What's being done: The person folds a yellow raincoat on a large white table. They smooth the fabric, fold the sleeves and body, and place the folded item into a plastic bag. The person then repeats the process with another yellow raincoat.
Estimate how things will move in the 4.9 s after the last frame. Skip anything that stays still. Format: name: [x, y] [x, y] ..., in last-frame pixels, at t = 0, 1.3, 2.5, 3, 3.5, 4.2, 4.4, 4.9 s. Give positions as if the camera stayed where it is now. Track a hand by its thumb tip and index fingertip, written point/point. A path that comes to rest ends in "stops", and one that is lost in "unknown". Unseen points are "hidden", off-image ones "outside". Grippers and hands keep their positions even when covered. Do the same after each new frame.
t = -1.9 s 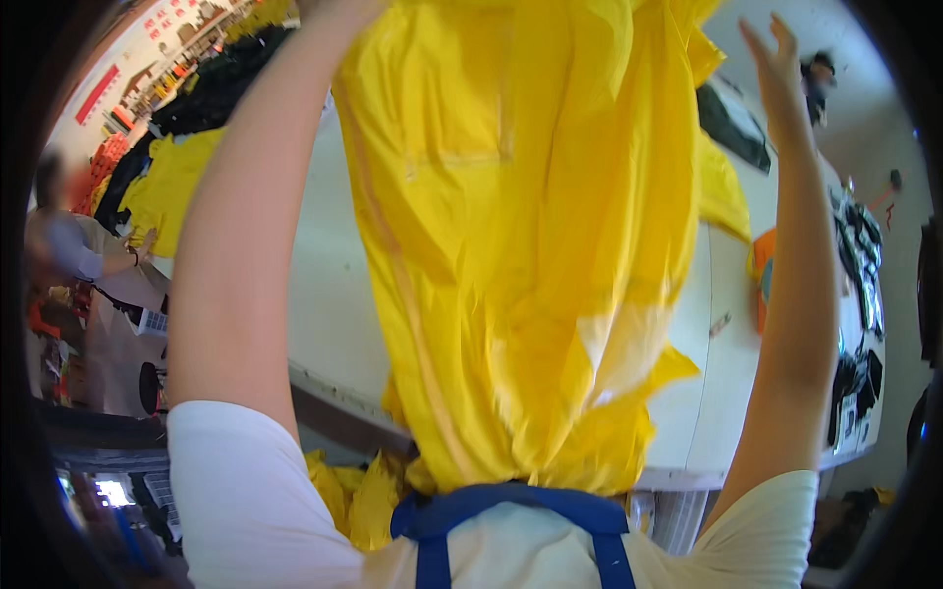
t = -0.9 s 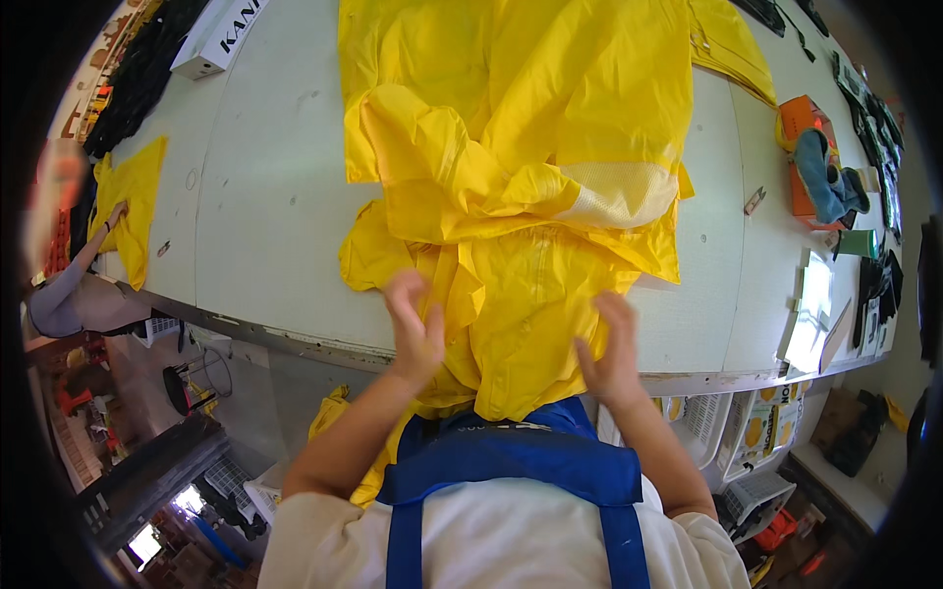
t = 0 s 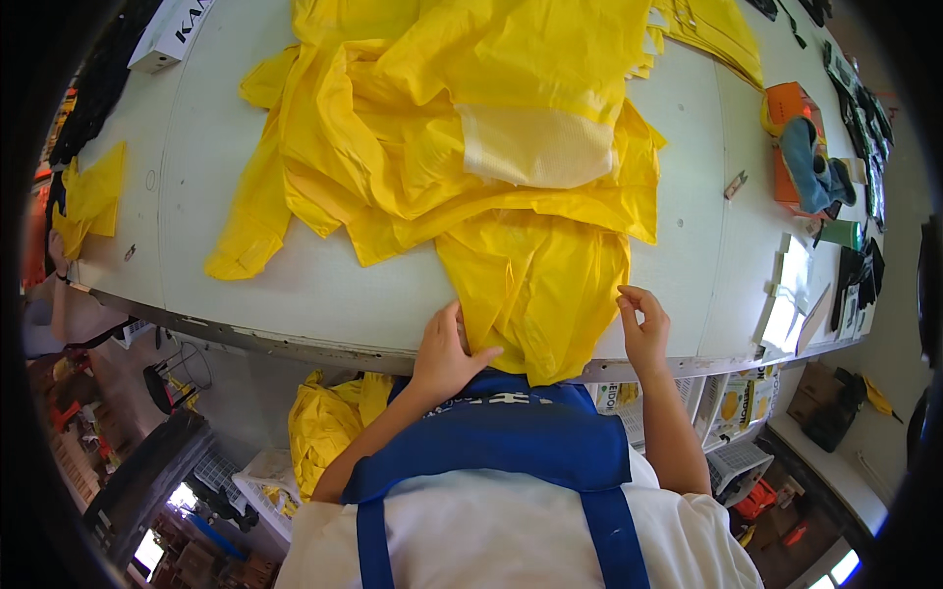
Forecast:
yellow raincoat: [479, 110] [557, 145] [501, 156] [504, 170] [495, 153] [507, 159] stops
left hand: [478, 340]/[460, 305] [612, 292]/[605, 249] [564, 366]/[557, 347] [558, 349]/[565, 316] [507, 358]/[518, 359] [470, 299]/[473, 291] [464, 323]/[448, 311] [414, 376]/[412, 363]
right hand: [625, 306]/[625, 283] [619, 291]/[623, 278] [647, 271]/[621, 261] [713, 304]/[693, 279] [652, 332]/[634, 310] [542, 364]/[539, 356] [603, 396]/[597, 392] [672, 293]/[666, 290]

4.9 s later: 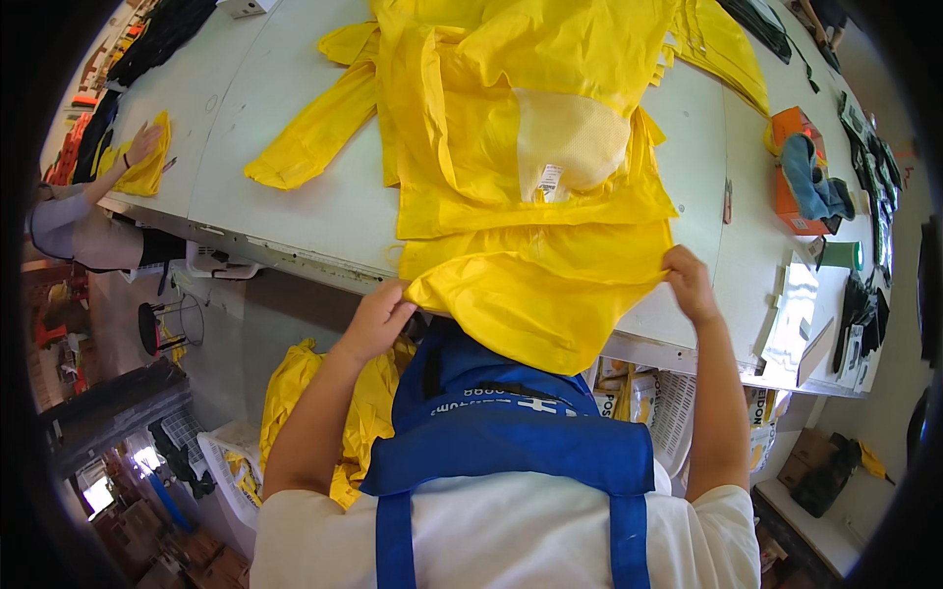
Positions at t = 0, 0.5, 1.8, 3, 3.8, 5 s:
yellow raincoat: [523, 103] [524, 112] [513, 101] [518, 92] [521, 102] [513, 26]
left hand: [410, 311]/[411, 297] [415, 274]/[401, 280] [556, 316]/[563, 263] [543, 297]/[554, 260] [534, 288]/[546, 258] [540, 260]/[537, 250]
right hand: [673, 272]/[667, 269] [559, 373]/[556, 347] [569, 313]/[570, 281] [607, 312]/[591, 292] [582, 274]/[583, 273] [554, 280]/[553, 265]

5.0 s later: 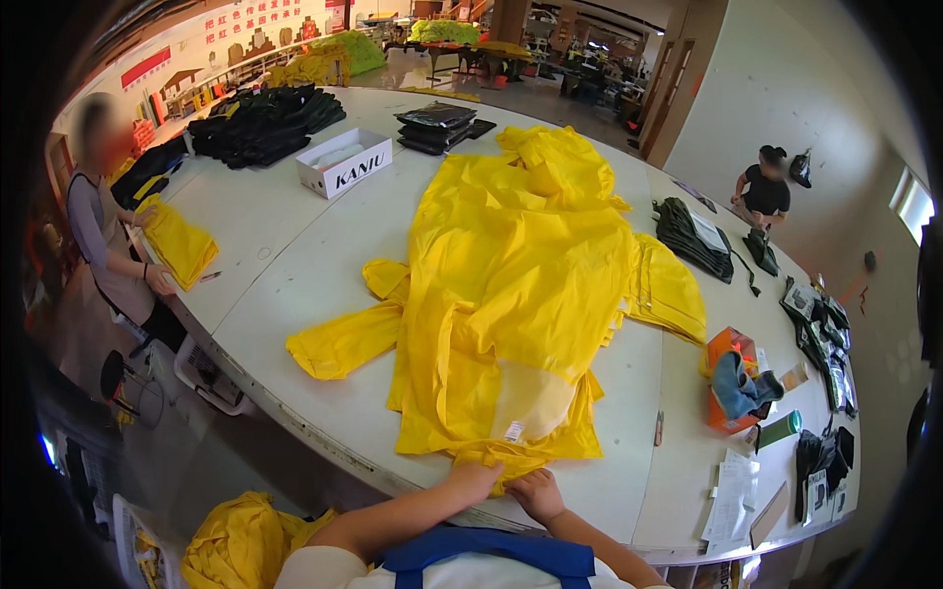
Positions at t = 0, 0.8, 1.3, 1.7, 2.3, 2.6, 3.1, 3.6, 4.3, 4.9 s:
yellow raincoat: [508, 302] [513, 304] [512, 313] [507, 319] [509, 314] [507, 318] [500, 327] [503, 332] [500, 334] [503, 343]
left hand: [499, 479]/[498, 472] [492, 465]/[485, 459] [477, 456]/[478, 446] [474, 455]/[477, 444] [470, 450]/[473, 438] [463, 454]/[475, 443] [508, 474]/[520, 457] [521, 475]/[530, 467] [535, 475]/[530, 472] [445, 446]/[441, 444]
right hand: [508, 495]/[509, 484] [511, 473]/[513, 452] [523, 462]/[511, 446] [507, 469]/[520, 440] [516, 462]/[527, 450] [522, 466]/[531, 456] [523, 464]/[527, 453] [556, 471]/[553, 456] [541, 475]/[544, 471] [572, 481]/[574, 474]

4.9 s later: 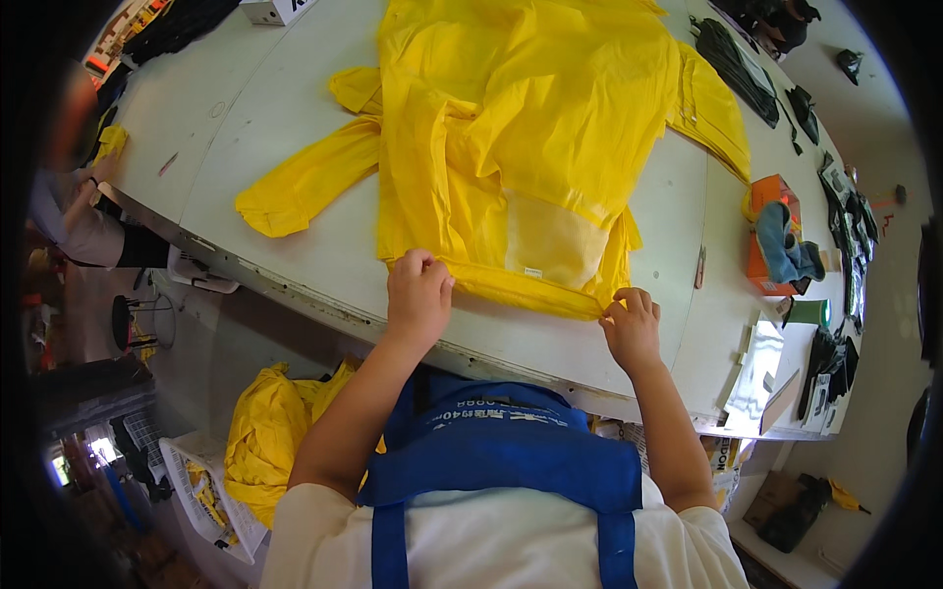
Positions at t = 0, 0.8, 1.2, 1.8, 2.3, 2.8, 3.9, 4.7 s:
yellow raincoat: [519, 140] [519, 165] [520, 158] [551, 168] [552, 165] [487, 209] [478, 219] [473, 193]
left hand: [450, 282]/[445, 280] [479, 328]/[475, 282] [465, 290]/[456, 270] [563, 383]/[582, 357] [460, 188]/[473, 190] [240, 243]/[224, 243] [384, 206]/[386, 179] [224, 134]/[242, 121]
right hand: [605, 323]/[609, 314] [536, 356]/[529, 346] [543, 380]/[533, 374] [515, 252]/[522, 216] [532, 278]/[538, 281] [703, 172]/[713, 168] [628, 223]/[629, 209] [753, 330]/[756, 344]

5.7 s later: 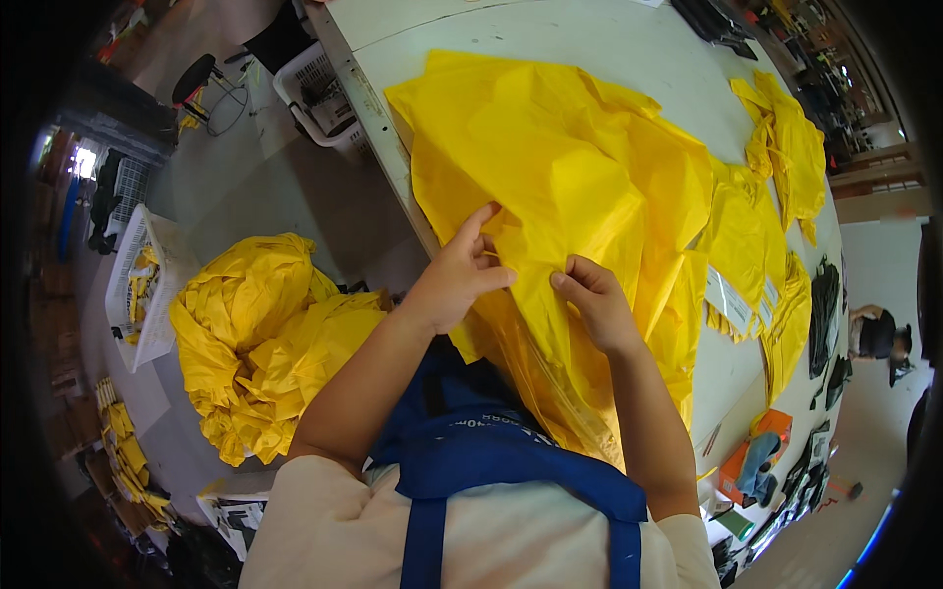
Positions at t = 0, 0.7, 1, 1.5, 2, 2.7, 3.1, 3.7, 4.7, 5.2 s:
yellow raincoat: [567, 228] [553, 160] [558, 144] [571, 113] [574, 121] [569, 119] [570, 112] [563, 137] [574, 142] [605, 243]
left hand: [512, 276]/[500, 214] [533, 270]/[530, 233] [485, 185]/[485, 163] outside outside outside outside [445, 155]/[441, 139] [488, 174]/[485, 171] [552, 269]/[552, 265]
right hand: [552, 280]/[551, 283] [542, 267]/[542, 258] [547, 185]/[550, 185] [548, 140]/[554, 140] [546, 134]/[554, 145] [548, 141]/[554, 144] [549, 139]/[554, 139] [563, 108]/[560, 112] [486, 194]/[493, 192] [589, 293]/[587, 289]

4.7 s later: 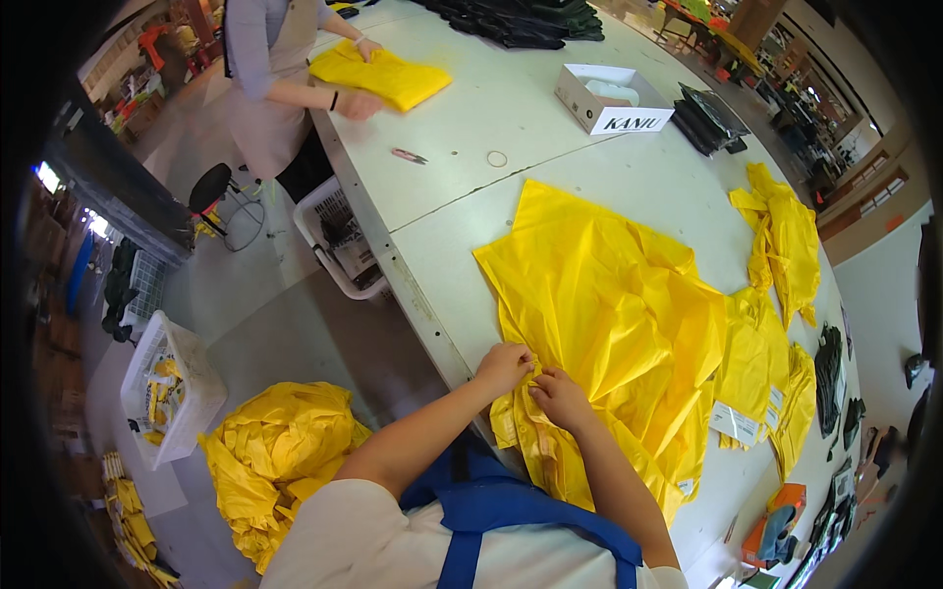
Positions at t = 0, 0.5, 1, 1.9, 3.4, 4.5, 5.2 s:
yellow raincoat: [604, 331] [638, 450] [655, 487] [671, 500] [727, 519] [630, 464] [608, 437]
left hand: [529, 366]/[526, 362] [599, 473]/[600, 472] [633, 517]/[638, 519] [647, 469]/[647, 467] [763, 228]/[765, 201] [616, 531]/[615, 526] [609, 526]/[611, 516]
right hand: [532, 391]/[536, 384] [626, 486]/[625, 481] [652, 521]/[660, 522] [736, 542]/[751, 528] outside [649, 575]/[645, 567] [683, 572]/[674, 568]

